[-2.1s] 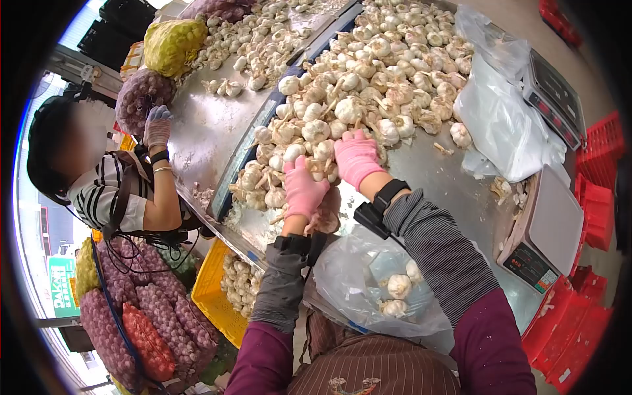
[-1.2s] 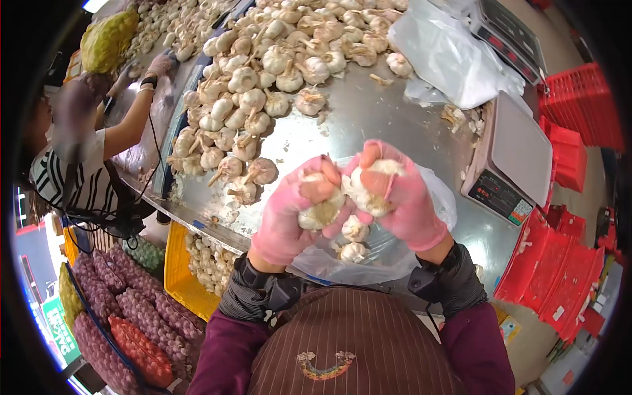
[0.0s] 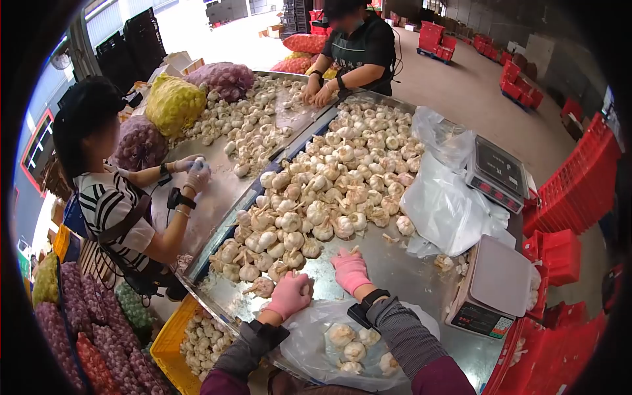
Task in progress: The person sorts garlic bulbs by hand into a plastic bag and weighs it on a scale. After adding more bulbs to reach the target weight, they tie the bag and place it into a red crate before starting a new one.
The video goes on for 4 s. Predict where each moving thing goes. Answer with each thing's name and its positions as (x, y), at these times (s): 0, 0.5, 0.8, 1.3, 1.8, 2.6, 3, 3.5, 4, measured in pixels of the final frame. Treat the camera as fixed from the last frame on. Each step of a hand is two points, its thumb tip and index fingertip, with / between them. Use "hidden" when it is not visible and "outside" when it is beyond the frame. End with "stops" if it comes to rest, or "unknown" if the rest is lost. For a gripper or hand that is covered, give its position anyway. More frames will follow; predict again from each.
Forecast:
garlic bulb: (305, 288) (333, 309) (356, 337) (352, 339) hidden hidden hidden hidden hidden
garlic bulb: hidden (368, 312) (380, 347) hidden hidden hidden hidden hidden hidden
garlic bulb: hidden hidden hidden hidden hidden (292, 296) (349, 321) hidden hidden
garlic bulb: hidden hidden hidden hidden hidden (317, 319) (377, 341) (375, 339) hidden
left hand: (308, 292)/(307, 283) (330, 295)/(342, 295) (361, 340)/(363, 333) (343, 340)/(351, 326) (299, 244)/(298, 238) (292, 294)/(306, 289) (350, 313)/(359, 318) (373, 347)/(374, 330) (273, 290)/(275, 277)
right hand: (345, 273)/(339, 260) (367, 301)/(360, 296) (374, 350)/(371, 347) (378, 354)/(376, 342) (311, 261)/(306, 245) (318, 301)/(309, 306) (395, 319)/(377, 329) (392, 323)/(376, 328) (325, 311)/(322, 302)

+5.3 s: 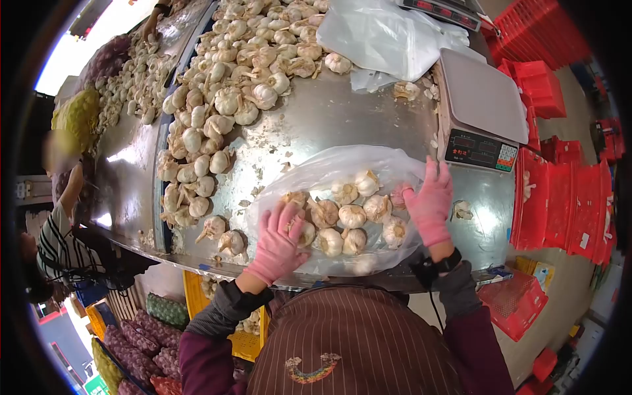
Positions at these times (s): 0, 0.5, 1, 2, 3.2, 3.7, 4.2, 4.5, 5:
clear plastic bag: (341, 210) (344, 187) (324, 183) (324, 183) (344, 172) (320, 171) stops
garlic bulb: (213, 227) (213, 227) (212, 227) (183, 276) hidden hidden hidden hidden hidden
garlic bulb: (232, 243) (232, 243) (225, 251) (208, 271) hidden hidden hidden hidden hidden
garlic bulb: hidden hidden hidden hidden hidden hidden (206, 132) (169, 187) (176, 231)
garlic bulb: hidden hidden hidden hidden hidden hidden hidden (197, 160) (192, 207)
left hand: (306, 253)/(304, 213) (300, 246)/(305, 211) (214, 231)/(208, 220) (168, 272)/(171, 267) (329, 202)/(325, 187) (217, 161)/(210, 146) (212, 126)/(210, 124) (165, 180)/(164, 168) (165, 225)/(165, 218)
right hand: (418, 178)/(427, 165) (422, 148)/(428, 119) (230, 265)/(223, 258) (193, 262)/(195, 269) (374, 142)/(386, 113) (331, 166)/(329, 149) (237, 187)/(235, 182) (222, 178)/(210, 170) (193, 200)/(182, 196)

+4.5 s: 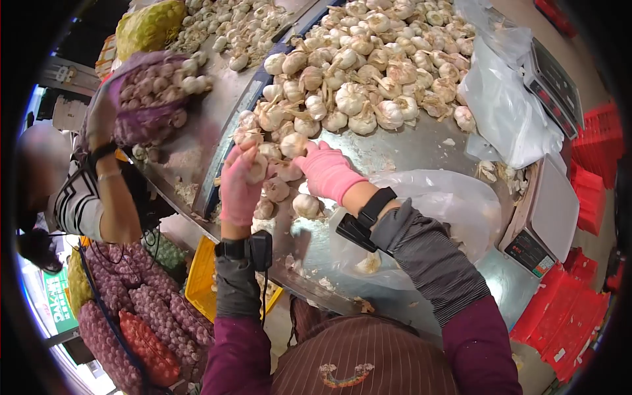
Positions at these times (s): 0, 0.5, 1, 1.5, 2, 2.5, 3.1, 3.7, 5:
clear plastic bag: (425, 219) (425, 219) (425, 219) (419, 227) (413, 233) (391, 231) (418, 237) (414, 247) (414, 247)
garlic bulb: (255, 166) (251, 227) (386, 237) hidden hidden hidden hidden hidden hidden
garlic bulb: (293, 146) (291, 215) (417, 241) hidden hidden hidden hidden hidden hidden
left hand: (254, 156)/(256, 141) (237, 213)/(241, 205) (395, 242)/(398, 227) (340, 268)/(340, 244) (365, 218)/(378, 186) (308, 212)/(310, 187) (358, 204)/(361, 187) (400, 147)/(396, 129) (470, 233)/(465, 217)
right hand: (316, 180)/(303, 164) (297, 209)/(281, 195) (408, 251)/(405, 230) (470, 258)/(473, 226) (490, 241)/(489, 216) (459, 329)/(458, 285) (484, 252)/(487, 226) (417, 142)/(419, 128) (499, 228)/(483, 232)

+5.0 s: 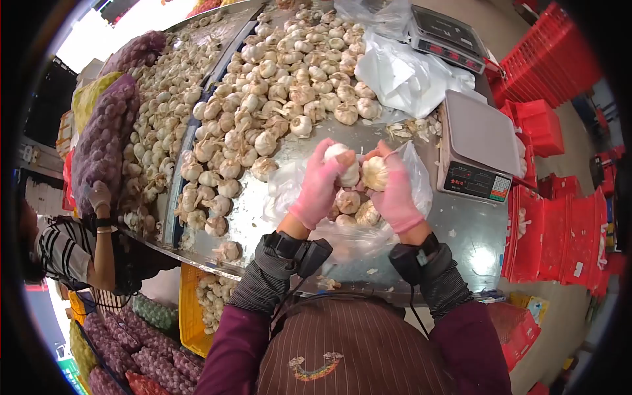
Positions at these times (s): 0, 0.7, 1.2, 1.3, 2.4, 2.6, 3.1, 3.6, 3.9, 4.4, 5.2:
garlic bulb: (375, 173) (371, 199) hidden hidden hidden hidden hidden hidden hidden hidden hidden
garlic bulb: hidden hidden (249, 167) (235, 168) hidden hidden hidden hidden hidden hidden hidden
garlic bulb: hidden hidden hidden hidden hidden (270, 140) (270, 167) (331, 201) hidden hidden hidden
garlic bulb: hidden hidden hidden hidden hidden (303, 124) (309, 169) (353, 191) hidden hidden hidden
left hand: (346, 155)/(344, 150) (312, 194)/(310, 184) (250, 166)/(251, 153) (232, 168)/(239, 152) (278, 142)/(279, 132) (265, 144)/(270, 128) (265, 156)/(270, 151) (334, 221)/(341, 203) (332, 140)/(337, 125) (324, 112)/(327, 105) (358, 205)/(355, 187)
right hand: (381, 146)/(370, 156) (373, 225)/(370, 207) (284, 151)/(275, 143) (269, 149)/(263, 145) (314, 129)/(310, 118) (305, 135)/(300, 123) (305, 161)/(301, 156) (360, 232)/(352, 207) (350, 141)/(352, 129) (346, 120)/(343, 112) (367, 210)/(361, 193)

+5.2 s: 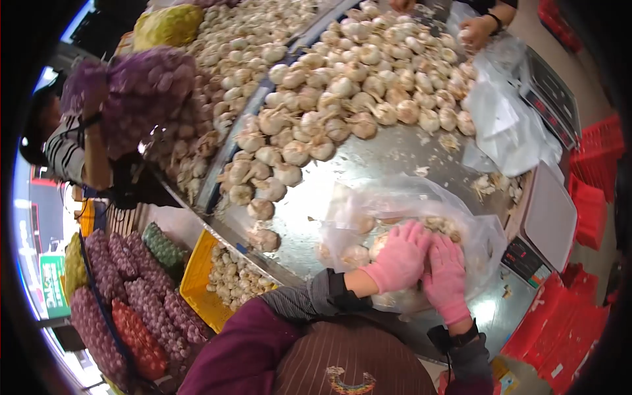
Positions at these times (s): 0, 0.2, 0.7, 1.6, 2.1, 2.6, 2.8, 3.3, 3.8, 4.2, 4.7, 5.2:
garlic bulb: hidden hidden hidden (239, 240) (217, 240) (199, 240) (201, 263) (327, 257) hidden hidden hidden hidden
garlic bulb: hidden hidden hidden (261, 247) (261, 247) (266, 250) (260, 258) (368, 265) hidden hidden hidden hidden
left hand: (423, 256)/(428, 236) (326, 220)/(324, 197) (280, 198)/(274, 182) (352, 258)/(359, 246) (259, 228)/(255, 215) (221, 243)/(224, 222) (217, 260)/(228, 240) (345, 246)/(346, 242) (329, 184)/(325, 163) (317, 166)/(303, 132) (250, 203)/(262, 198) (424, 237)/(422, 224)
right hand: (428, 264)/(431, 245) (427, 259)/(429, 238) (273, 189)/(273, 179) (391, 235)/(376, 245) (349, 265)/(349, 254) (269, 257)/(265, 249) (255, 249)/(249, 245) (357, 264)/(354, 255) (398, 219)/(400, 208) (332, 173)/(331, 153) (297, 177)/(282, 199) (428, 243)/(431, 231)

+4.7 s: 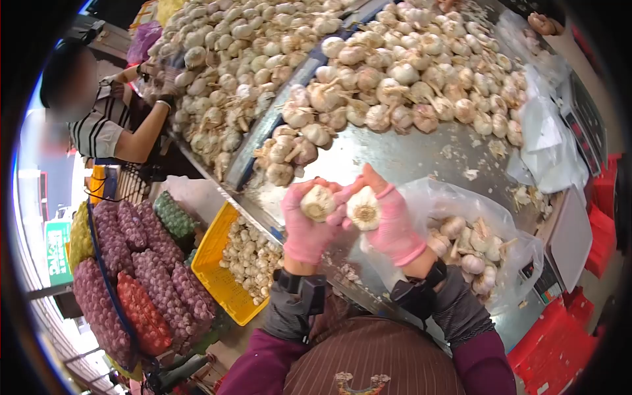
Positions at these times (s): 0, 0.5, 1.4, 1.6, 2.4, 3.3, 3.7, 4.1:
garlic bulb: hidden hidden (326, 177) (326, 177) (326, 177) (312, 200) (406, 280) hidden
garlic bulb: hidden hidden (380, 134) (380, 134) (380, 134) (373, 180) (459, 278) hidden
left hand: (305, 188)/(320, 184) (474, 243)/(473, 230) (399, 159)/(401, 147) (351, 150)/(362, 145) (482, 245)/(490, 233) (297, 184)/(311, 175) (435, 278)/(421, 266) (477, 271)/(491, 250)
right hand: (371, 168)/(350, 189) (477, 250)/(480, 238) (422, 158)/(412, 135) (393, 150)/(383, 148) (469, 273)/(486, 246) (364, 160)/(360, 170) (445, 283)/(444, 272) (472, 279)/(490, 260)

